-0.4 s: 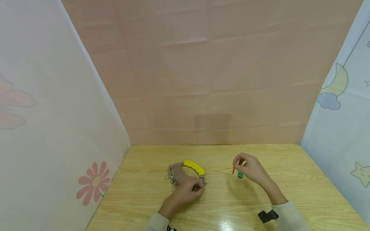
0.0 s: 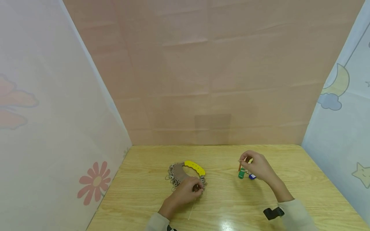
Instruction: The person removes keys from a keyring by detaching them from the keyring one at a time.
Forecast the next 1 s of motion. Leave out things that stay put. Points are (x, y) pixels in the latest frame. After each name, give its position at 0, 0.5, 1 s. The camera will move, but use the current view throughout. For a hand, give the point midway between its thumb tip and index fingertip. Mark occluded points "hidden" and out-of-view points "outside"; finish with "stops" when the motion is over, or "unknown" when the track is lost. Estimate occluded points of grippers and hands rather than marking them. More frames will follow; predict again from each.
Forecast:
key with red tag: (240, 166) (247, 166) (248, 170)
right hand: (244, 163) (252, 163) (256, 167)

